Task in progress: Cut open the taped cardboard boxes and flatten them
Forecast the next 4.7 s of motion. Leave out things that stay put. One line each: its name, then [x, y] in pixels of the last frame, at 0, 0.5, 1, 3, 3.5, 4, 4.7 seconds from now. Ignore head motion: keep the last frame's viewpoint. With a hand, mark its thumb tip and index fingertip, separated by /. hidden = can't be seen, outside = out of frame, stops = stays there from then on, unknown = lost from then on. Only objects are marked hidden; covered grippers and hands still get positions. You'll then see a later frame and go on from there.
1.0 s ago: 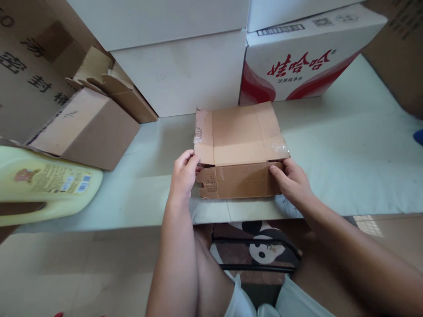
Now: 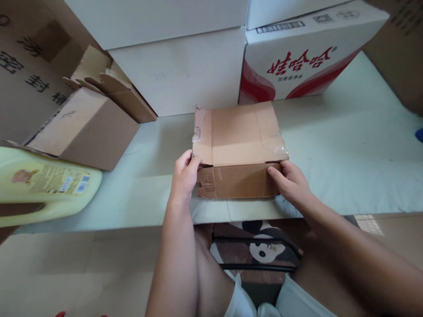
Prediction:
small brown cardboard box with torn tape: [239, 150] [238, 150] [238, 150] [212, 142] [222, 143] hidden hidden
left hand: [202, 157]/[201, 161] [201, 157]/[201, 162] [201, 158]/[201, 161] [168, 146]/[182, 145] [165, 151]/[175, 140] [170, 151]/[175, 151] [140, 162]/[144, 165]
right hand: [267, 168]/[268, 170] [266, 169]/[268, 172] [265, 169]/[268, 173] [285, 154]/[282, 149] [279, 169]/[278, 172] unknown

